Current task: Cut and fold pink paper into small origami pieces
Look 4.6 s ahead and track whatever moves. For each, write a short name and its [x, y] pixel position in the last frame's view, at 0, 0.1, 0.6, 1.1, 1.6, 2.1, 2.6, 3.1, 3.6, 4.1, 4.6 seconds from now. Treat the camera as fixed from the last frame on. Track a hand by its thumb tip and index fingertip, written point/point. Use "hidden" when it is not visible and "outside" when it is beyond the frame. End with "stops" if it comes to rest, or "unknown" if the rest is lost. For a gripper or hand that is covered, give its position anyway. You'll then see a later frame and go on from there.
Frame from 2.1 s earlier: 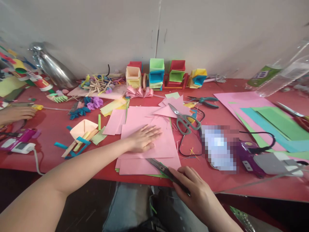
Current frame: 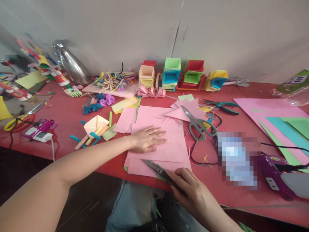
green and black utility knife: [163, 173] [162, 173] [161, 173] [154, 171] [140, 171] [187, 124] [182, 124] stops
small pink paper sheet: [158, 148] [158, 148] [158, 148] [158, 148] [158, 148] [158, 148] [158, 148] [160, 149] [171, 130] [168, 119] [177, 121]
right hand: [176, 184]/[166, 172] [174, 184]/[164, 172] [173, 183]/[163, 171] [166, 181]/[156, 170] [155, 182]/[145, 171] [194, 132]/[192, 124] [175, 135]/[173, 132] [173, 138]/[172, 133] [186, 125]/[183, 121] [197, 122]/[198, 114] [164, 137]/[157, 128]

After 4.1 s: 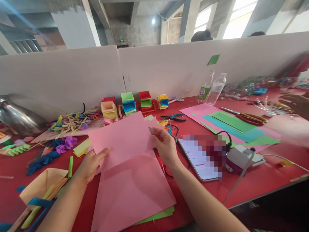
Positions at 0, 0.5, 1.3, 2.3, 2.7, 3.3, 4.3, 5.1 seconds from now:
small pink paper sheet: [122, 140] [132, 139] [125, 170] [132, 168] [133, 166] [128, 174] [126, 177] [130, 176]
left hand: [110, 147]/[111, 144] [120, 149]/[121, 143] [116, 162]/[120, 159] [125, 178]/[133, 162] [138, 189]/[139, 166] [125, 190]/[130, 162] [139, 204]/[151, 191] [134, 201]/[150, 193]
right hand: [153, 134]/[152, 128] [131, 161]/[122, 154] [150, 180]/[139, 183] [157, 172]/[149, 168] [155, 175]/[147, 169] [154, 178]/[145, 171] [153, 185]/[147, 172] [166, 182]/[163, 173]

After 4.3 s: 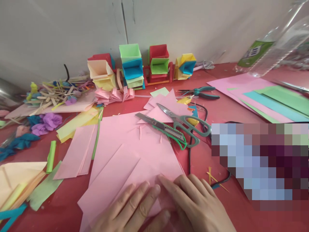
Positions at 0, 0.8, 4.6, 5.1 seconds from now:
left hand: [148, 226]/[168, 212] [140, 223]/[166, 213] [148, 226]/[168, 207] [144, 228]/[164, 207]
right hand: [170, 199]/[160, 178] [195, 202]/[189, 185] unknown

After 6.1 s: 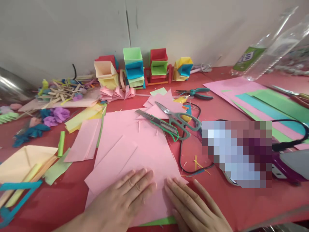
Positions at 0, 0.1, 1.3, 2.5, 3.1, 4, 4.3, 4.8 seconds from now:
small pink paper sheet: [130, 173] [130, 171] [133, 175] [125, 118] [139, 120] [132, 122] [131, 122] [133, 125]
left hand: [142, 220]/[157, 185] outside/[151, 186] outside/[113, 191] [115, 116]/[124, 112] [132, 133]/[139, 126] [108, 116]/[112, 117] [109, 119]/[113, 107] [96, 113]/[105, 107]
right hand: [176, 208]/[164, 188] [177, 208]/[164, 187] [188, 184]/[175, 174] [144, 107]/[142, 96] [159, 117]/[155, 119] [155, 114]/[154, 125] stops

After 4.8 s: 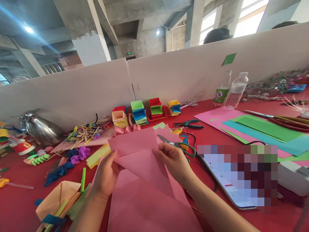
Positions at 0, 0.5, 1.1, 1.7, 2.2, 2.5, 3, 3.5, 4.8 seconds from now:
small pink paper sheet: [141, 156] [143, 155] [142, 155] [140, 155] [127, 149] [122, 152] [106, 149] [114, 151] [123, 151]
left hand: [117, 149]/[121, 144] [120, 150]/[123, 151] [117, 153]/[122, 158] [121, 155]/[125, 151] [118, 151]/[119, 142] [116, 153]/[122, 145] [100, 151]/[106, 143] [96, 147]/[98, 140] [119, 155]/[127, 145]
right hand: [154, 148]/[156, 155] [156, 151]/[156, 132] [154, 155]/[155, 151] [156, 147]/[161, 150] [146, 157]/[148, 147] [137, 170]/[138, 167] [137, 185]/[142, 183] [140, 178]/[144, 178] [139, 174]/[140, 176]

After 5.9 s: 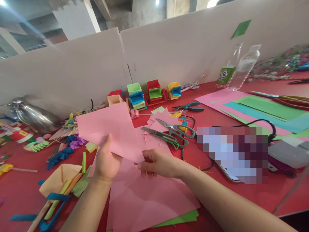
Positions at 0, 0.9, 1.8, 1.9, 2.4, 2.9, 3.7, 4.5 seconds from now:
small pink paper sheet: [112, 132] [102, 131] [121, 133] [118, 134] [117, 134] [120, 135] [144, 177] [151, 189]
left hand: [111, 132]/[113, 125] [104, 132]/[107, 125] [112, 138]/[115, 127] [106, 138]/[108, 126] [102, 137]/[105, 124] [98, 136]/[107, 124] [124, 175]/[133, 167] [125, 200]/[135, 192]
right hand: [138, 167]/[143, 170] [143, 166]/[147, 168] [143, 143]/[146, 146] [142, 143]/[146, 147] [142, 144]/[143, 150] [144, 140]/[146, 150] [166, 155]/[155, 159] [177, 186]/[162, 180]

